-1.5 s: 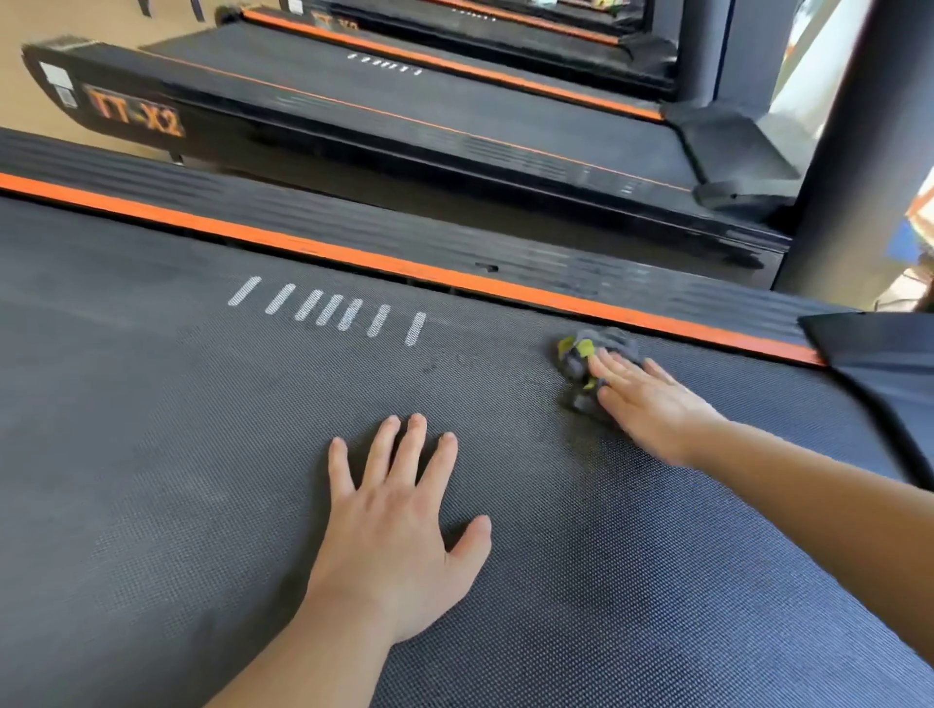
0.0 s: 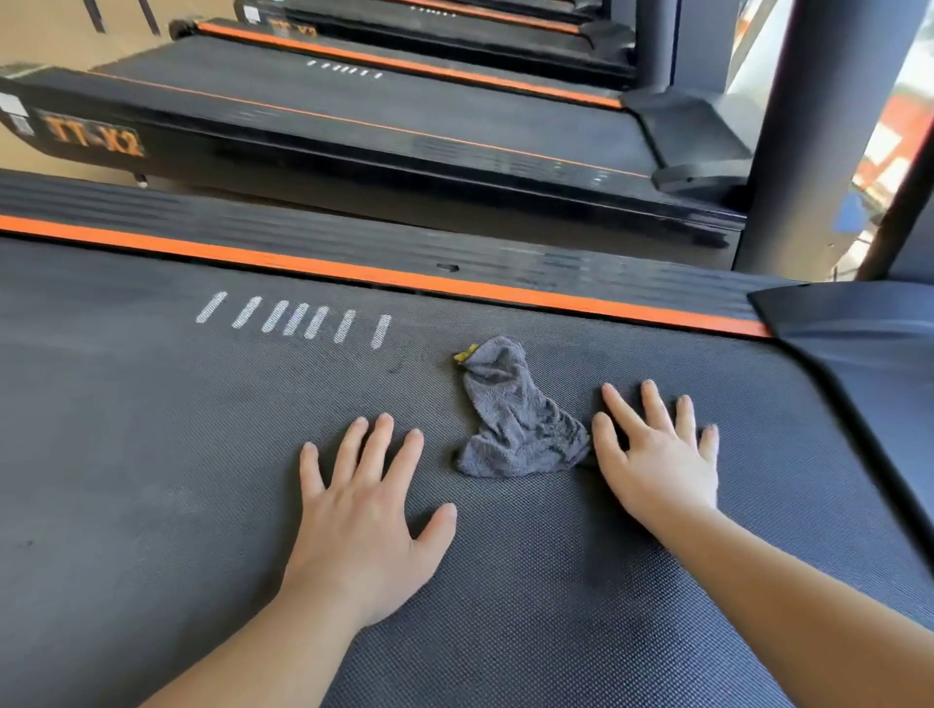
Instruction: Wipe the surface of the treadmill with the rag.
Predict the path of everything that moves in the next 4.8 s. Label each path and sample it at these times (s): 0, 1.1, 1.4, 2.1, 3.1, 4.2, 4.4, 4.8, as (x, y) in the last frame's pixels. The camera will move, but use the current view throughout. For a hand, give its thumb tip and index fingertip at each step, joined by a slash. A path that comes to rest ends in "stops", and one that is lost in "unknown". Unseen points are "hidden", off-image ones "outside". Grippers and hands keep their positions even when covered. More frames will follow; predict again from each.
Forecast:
gray and yellow rag: (514, 416) (534, 361) (532, 343) (526, 401) (556, 376) (559, 382) (551, 412) (537, 357)
left hand: (453, 499)/(417, 423) (549, 383)/(546, 341) (553, 369)/(542, 339) (532, 352)/(514, 337) (582, 435)/(561, 369) (579, 406)/(562, 432) (569, 417)/(585, 405) (562, 375)/(555, 335)

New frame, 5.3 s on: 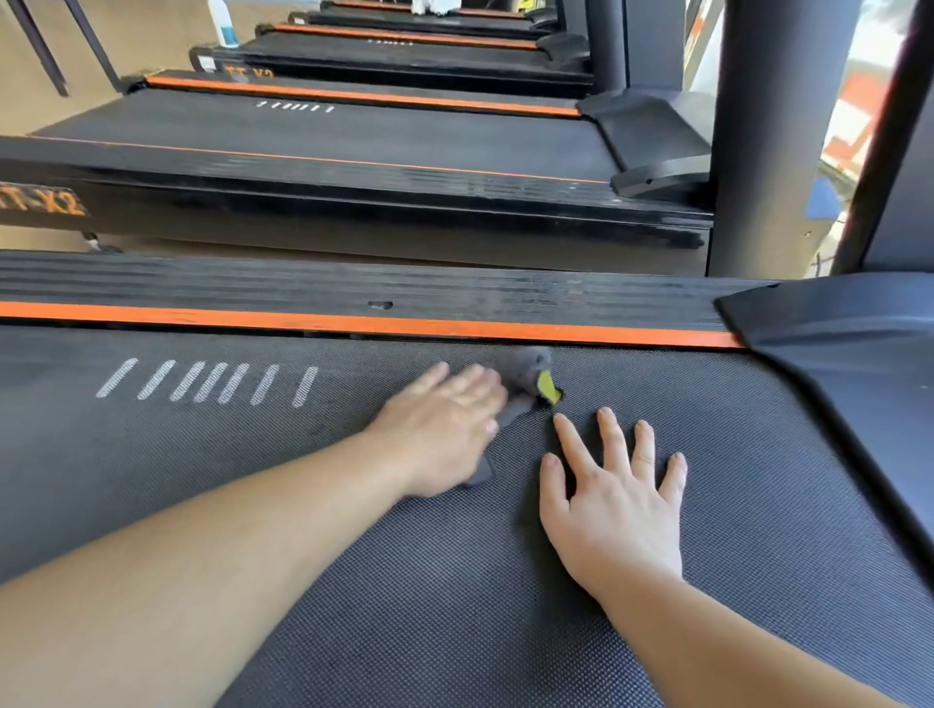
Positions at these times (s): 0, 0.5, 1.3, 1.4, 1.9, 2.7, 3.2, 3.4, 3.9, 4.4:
gray and yellow rag: (504, 401) (487, 411) (383, 382) (426, 396) (455, 409) (446, 448) (472, 441) (476, 440) (479, 433) (540, 397)
left hand: (492, 410)/(500, 370) (473, 398)/(458, 393) (446, 386)/(439, 353) (490, 419)/(495, 380) (451, 428)/(440, 440) (515, 379)/(496, 376) (533, 445)/(540, 393) (530, 431)/(535, 383) (562, 431)/(570, 379) (585, 376)/(595, 334)
right hand: (551, 453)/(566, 406) (550, 455)/(566, 410) (552, 456)/(566, 408) (551, 456)/(565, 408) (551, 454)/(565, 406) (550, 456)/(566, 407) (548, 454)/(562, 410) (612, 453)/(619, 409) (649, 492)/(661, 438) (648, 495)/(657, 444)

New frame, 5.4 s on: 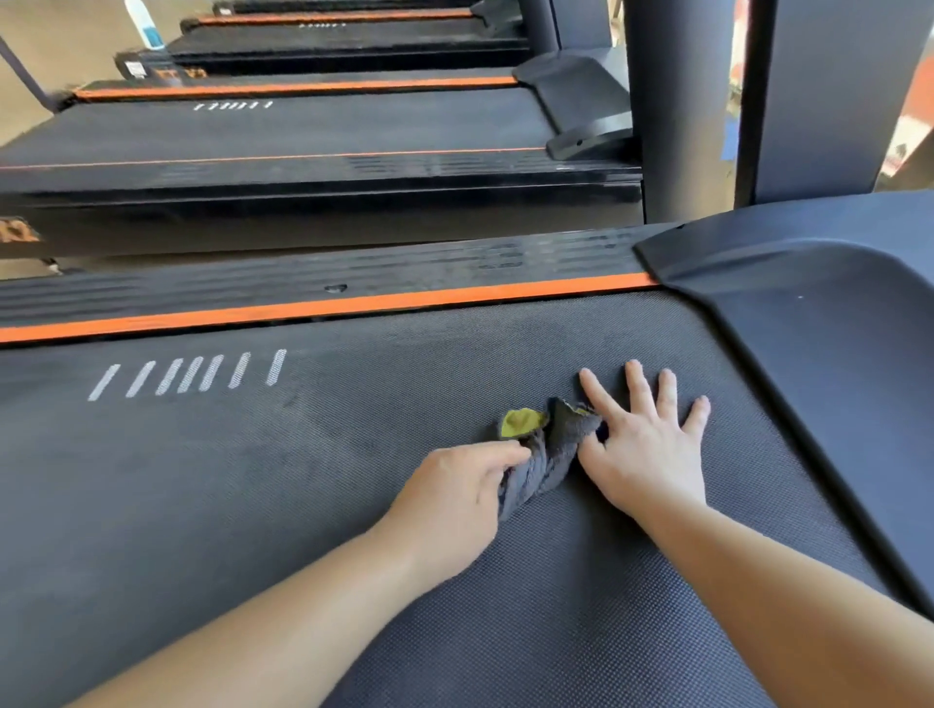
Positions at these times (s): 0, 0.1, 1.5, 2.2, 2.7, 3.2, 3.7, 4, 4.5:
gray and yellow rag: (541, 453) (529, 462) (410, 616) (424, 434) outside (346, 567) (378, 636) (217, 680) (213, 686)
left hand: (497, 463)/(527, 440) (485, 478)/(480, 451) (197, 680)/(204, 586) (173, 599)/(146, 530) (97, 686)/(93, 582) outside/(40, 619) outside/(44, 615) outside/(47, 615) outside/(46, 619)
right hand: (586, 426)/(587, 371) (584, 428)/(593, 374) (345, 683)/(380, 581) (349, 482)/(369, 427) outside (273, 589)/(298, 517) outside/(363, 606) outside outside

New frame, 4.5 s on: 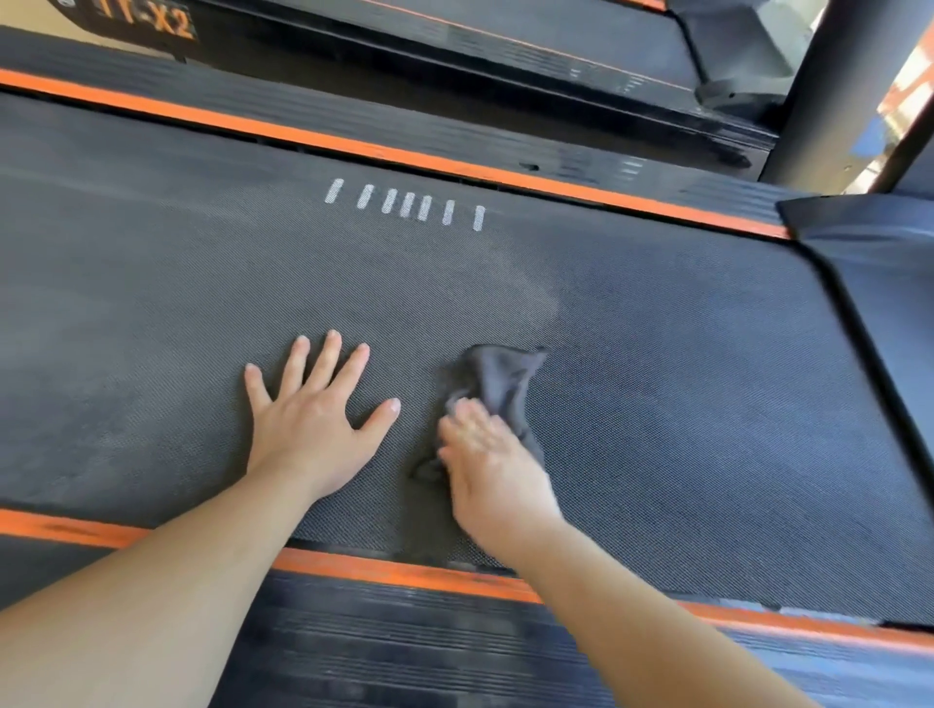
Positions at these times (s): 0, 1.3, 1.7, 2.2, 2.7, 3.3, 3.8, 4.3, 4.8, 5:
gray and yellow rag: (492, 406) (525, 457) (513, 417) (501, 438) (537, 335) (526, 312) (543, 274) (495, 314) (478, 329) (518, 283)
right hand: (454, 453)/(454, 447) (532, 516)/(515, 479) (523, 465)/(518, 438) (502, 445)/(502, 404) (505, 336)/(535, 303) (504, 314)/(523, 284) (516, 277)/(530, 256) (477, 320)/(474, 284) (469, 382)/(459, 336) (474, 279)/(492, 252)

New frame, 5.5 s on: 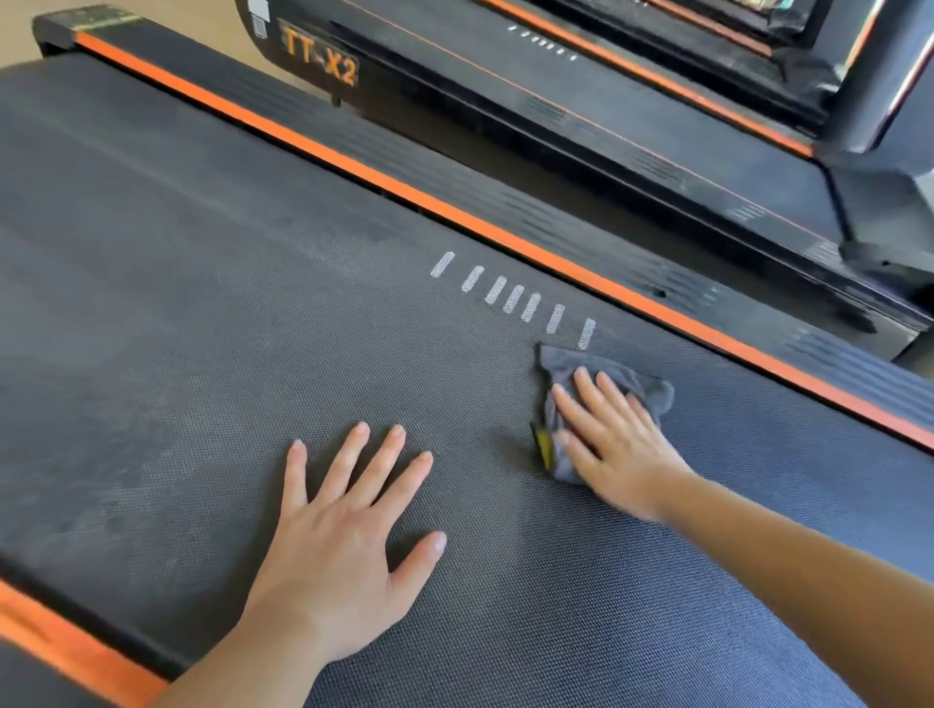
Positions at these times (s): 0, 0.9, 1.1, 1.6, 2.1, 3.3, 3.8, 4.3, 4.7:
gray and yellow rag: (598, 406) (616, 347) (621, 358) (586, 372) (532, 549) (539, 578) (455, 684) (413, 640) (514, 511)
left hand: (438, 537)/(421, 465) (438, 536)/(421, 461) (438, 537)/(421, 465) (439, 534)/(422, 458) (433, 529)/(423, 450) (411, 519)/(423, 454) (368, 578)/(376, 475) (367, 574)/(376, 479) (369, 570)/(376, 473)
right hand: (567, 428)/(562, 381) (574, 339)/(594, 322) (575, 376)/(587, 346) (531, 394)/(558, 358) (506, 653)/(489, 571) (538, 630)/(522, 545) outside/(406, 667) outside/(361, 655) (455, 560)/(465, 512)

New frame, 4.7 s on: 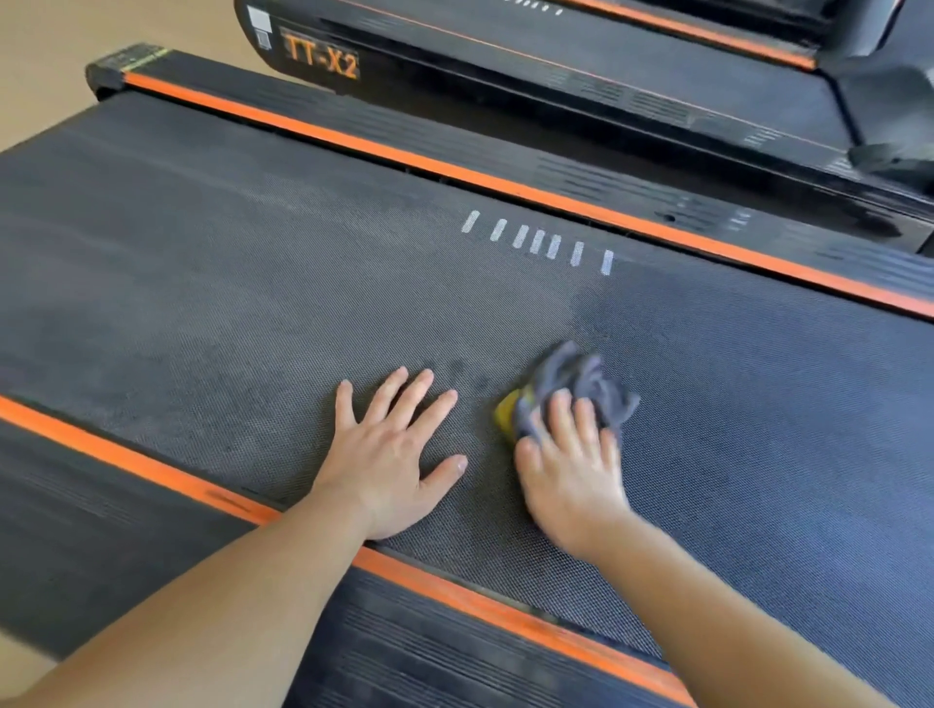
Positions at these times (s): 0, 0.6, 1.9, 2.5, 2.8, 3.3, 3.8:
gray and yellow rag: (566, 401) (576, 385) (596, 406) (527, 374) (557, 357) (510, 455) (546, 385)
left hand: (460, 452)/(451, 386) (461, 445)/(452, 386) (457, 445)/(450, 387) (455, 450)/(449, 393) (456, 451)/(448, 397) (393, 411)/(395, 358) (348, 416)/(354, 359)
right hand: (525, 440)/(525, 414) (578, 392)/(594, 356) (557, 462)/(546, 426) (508, 421)/(505, 382) (541, 386)/(553, 356) (491, 517)/(498, 478) (513, 386)/(536, 360)

